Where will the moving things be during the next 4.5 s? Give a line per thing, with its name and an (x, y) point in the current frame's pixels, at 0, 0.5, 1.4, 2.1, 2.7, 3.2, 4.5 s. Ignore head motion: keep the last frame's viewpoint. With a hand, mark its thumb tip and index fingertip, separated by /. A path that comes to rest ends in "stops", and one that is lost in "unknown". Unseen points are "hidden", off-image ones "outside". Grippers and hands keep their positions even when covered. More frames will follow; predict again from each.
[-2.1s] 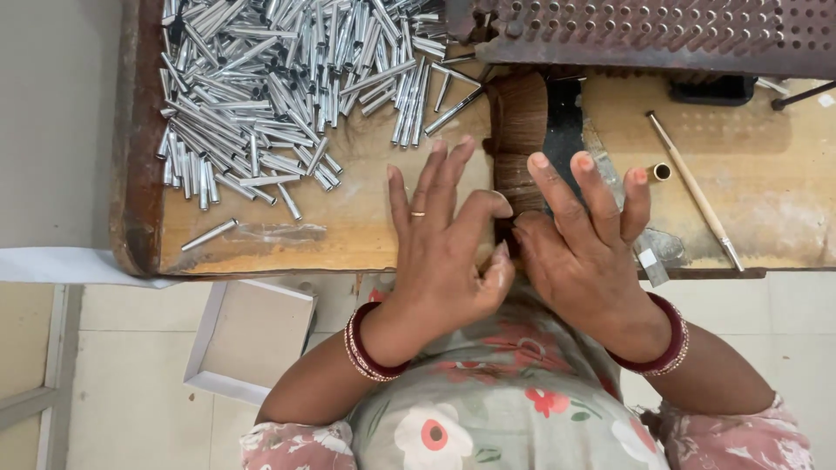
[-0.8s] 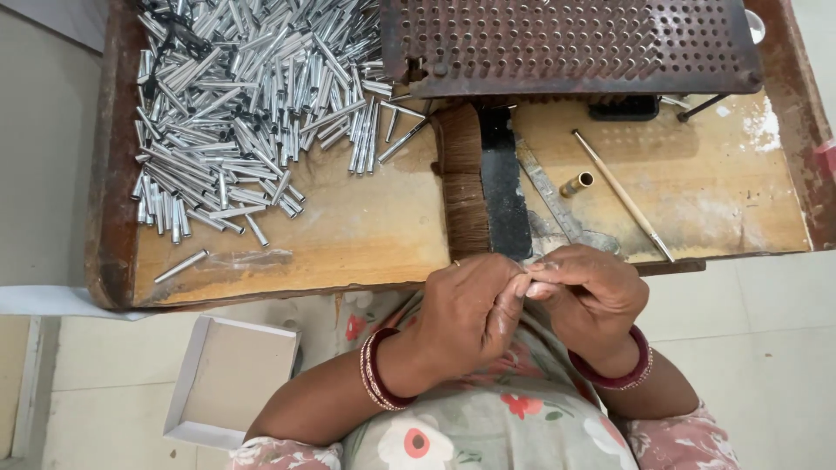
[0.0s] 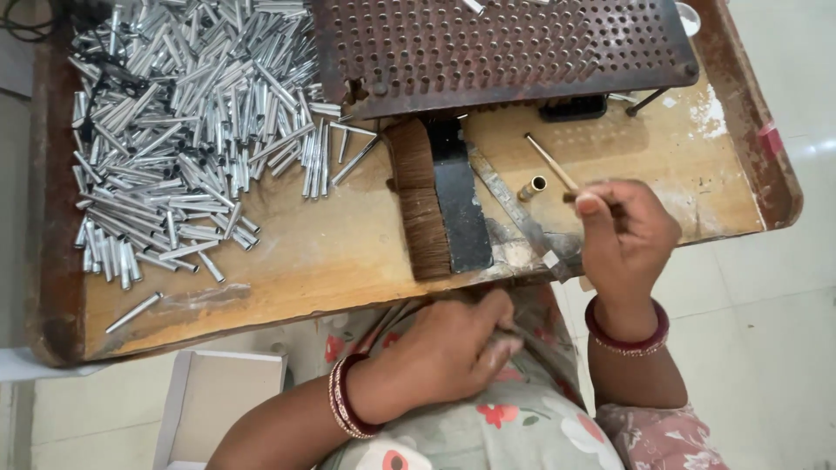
small tuft of brown bristles: (575, 198) (565, 181) (539, 183) (546, 182) (547, 175) (559, 179) (561, 251)
left hand: (513, 343)/(504, 320) (532, 201)/(556, 128) (421, 240)/(406, 256) (382, 225)/(362, 213) (384, 233)/(367, 221) (422, 233)/(409, 219) (392, 189)/(392, 179)
right hand: (589, 195)/(588, 193) (566, 182)/(573, 185) (521, 192)/(544, 175) (523, 191)/(547, 178) (524, 189)/(551, 170) (564, 177)/(569, 180) (579, 254)/(582, 239)

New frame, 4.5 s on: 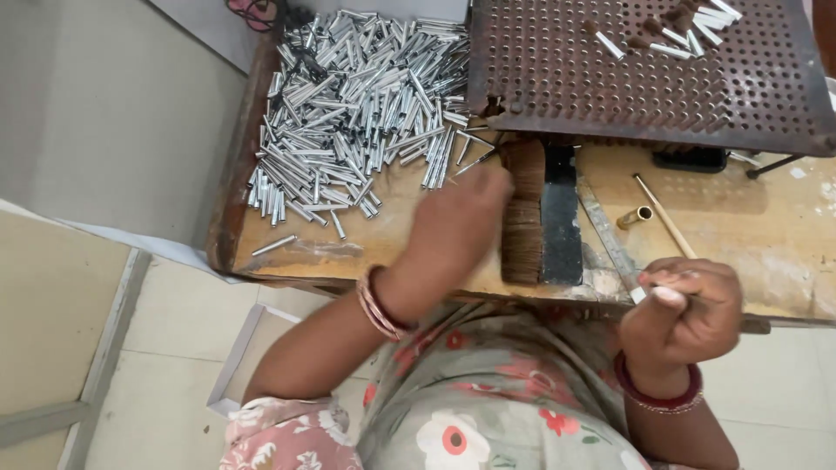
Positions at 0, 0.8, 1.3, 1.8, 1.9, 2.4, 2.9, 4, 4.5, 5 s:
wooden stick tool with metal tips: (671, 228) (671, 228) (671, 228) (671, 228) (671, 228) (671, 228) (671, 228) (671, 228) (671, 228) (692, 214)
small tuft of brown bristles: (649, 282) (606, 296) (609, 303) (608, 316) (607, 316) (596, 311) (598, 314) (590, 316) hidden hidden
silver metal ferrule tube: hidden (589, 321) (587, 297) (590, 308) (586, 308) (578, 306) (578, 309) (568, 310) (580, 317) (527, 257)
left hand: (496, 197)/(499, 188) (575, 322)/(585, 311) (565, 296)/(571, 282) (566, 304)/(569, 291) (567, 305)/(569, 293) (563, 307)/(564, 298) (560, 305)/(563, 296) (548, 307)/(552, 296) (569, 321)/(567, 311) (527, 264)/(524, 255)
right hand: (668, 286)/(672, 276) (634, 292)/(633, 286) (632, 303)/(621, 295) (620, 309)/(626, 307) (617, 312)/(624, 307) (630, 309)/(628, 305) (617, 314)/(614, 308) (601, 330)/(613, 303) (599, 373)/(622, 292) (689, 223)/(709, 218)

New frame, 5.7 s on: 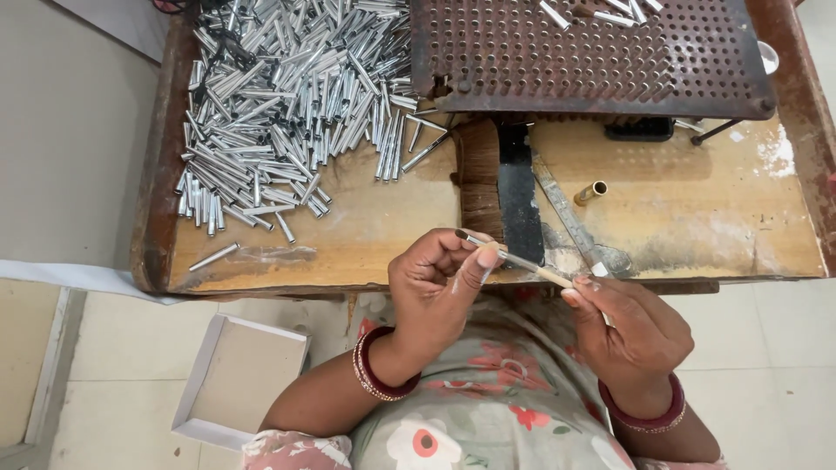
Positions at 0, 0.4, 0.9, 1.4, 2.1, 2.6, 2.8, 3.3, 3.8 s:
wooden stick tool with metal tips: (581, 289) (681, 198) stops
small tuft of brown bristles: (461, 234) (512, 277) (518, 291) (523, 305) (548, 296) (626, 285) (602, 313) (611, 296) hidden
silver metal ferrule tube: (485, 245) (529, 282) (559, 320) (545, 327) (550, 312) (632, 307) (614, 332) (626, 313) hidden
left hand: (487, 254)/(483, 254) (533, 289)/(518, 277) (535, 304)/(536, 299) (518, 289)/(518, 299) (549, 322)/(543, 310) (577, 363)/(565, 337) (562, 385)/(543, 358) (577, 374)/(554, 348) (440, 232)/(436, 210)
right hand: (569, 285)/(586, 280) (596, 260)/(615, 241) (556, 332)/(565, 308) (544, 336)/(557, 320) (530, 338)/(543, 331) (636, 316)/(646, 306) (628, 337)/(624, 327) (637, 322)/(638, 310) (692, 104)/(699, 79)

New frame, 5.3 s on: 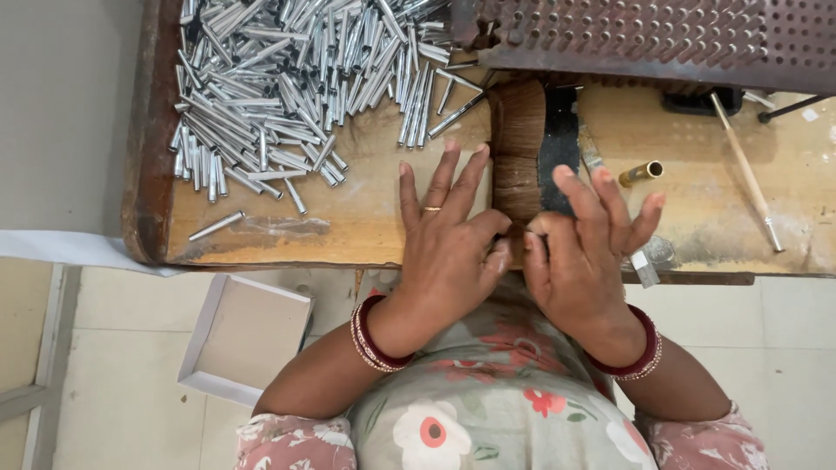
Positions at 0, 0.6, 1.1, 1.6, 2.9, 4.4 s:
small brass cup mould: (640, 174) (640, 174) (640, 174) (640, 174) (665, 166) (679, 157)
small tuft of brown bristles: (515, 243) (589, 257) (680, 169) (659, 168) (662, 162) (682, 186)
left hand: (504, 246)/(503, 232) (585, 271)/(570, 276) (617, 314)/(629, 240) (645, 226)/(690, 128) (509, 186)/(499, 190) (582, 219)/(570, 180)
right hand: (536, 232)/(544, 232) (583, 275)/(606, 267) (700, 166)/(693, 171) (658, 175)/(681, 165) (630, 171)/(663, 161) (726, 187)/(711, 181)

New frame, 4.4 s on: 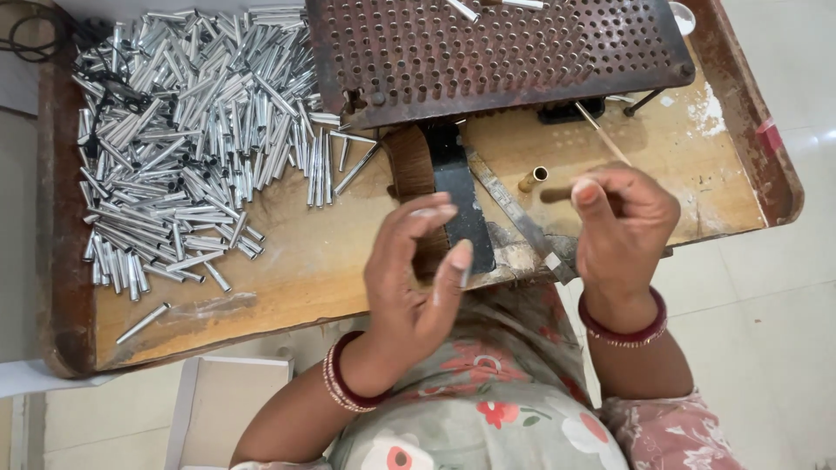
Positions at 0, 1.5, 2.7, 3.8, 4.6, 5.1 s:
small tuft of brown bristles: (558, 195) (493, 280) (544, 269) (522, 303) hidden hidden
silver metal ferrule tube: hidden hidden (422, 187) (505, 301) (493, 303) (471, 294)
left hand: (462, 247)/(443, 216) (481, 283)/(485, 289) (409, 206)/(419, 169) (475, 309)/(484, 295) (475, 311)/(471, 298) (474, 308)/(474, 291)
right hand: (588, 190)/(582, 185) (496, 276)/(507, 268) (558, 259)/(561, 252) (521, 294)/(535, 292) (514, 388)/(510, 275) (500, 313)/(501, 290)

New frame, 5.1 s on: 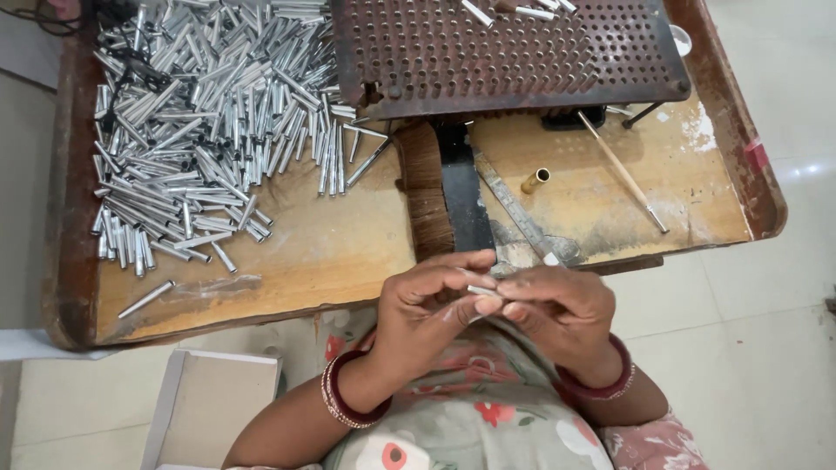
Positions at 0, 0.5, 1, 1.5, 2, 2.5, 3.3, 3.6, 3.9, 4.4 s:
wooden stick tool with metal tips: (622, 171) (564, 291) (536, 281) (639, 204) stops
small tuft of brown bristles: hidden hidden (423, 235) (493, 289) (487, 291) (481, 293) (524, 305) (570, 293) (561, 294) (565, 284)
silver metal ferrule tube: (485, 291) (432, 236) (446, 245) (504, 295) (512, 310) (501, 312) (537, 317) (580, 308) (574, 310) (579, 300)
left hand: (488, 304)/(488, 288) (435, 246)/(435, 235) (448, 253)/(444, 256) (506, 305)/(495, 290) (489, 292)/(491, 290) (477, 281)/(474, 293) (526, 325)/(526, 314) (528, 363)/(512, 342) (528, 359)/(513, 338) (539, 354)/(515, 332)
right hand: (510, 312)/(512, 290) (560, 273)/(573, 261) (524, 277)/(533, 262) (505, 317)/(508, 276) (510, 322)/(513, 297) (500, 317)/(512, 305) (534, 331)/(556, 327) (588, 312)/(589, 304) (584, 314)/(582, 307) (591, 309)/(586, 295)

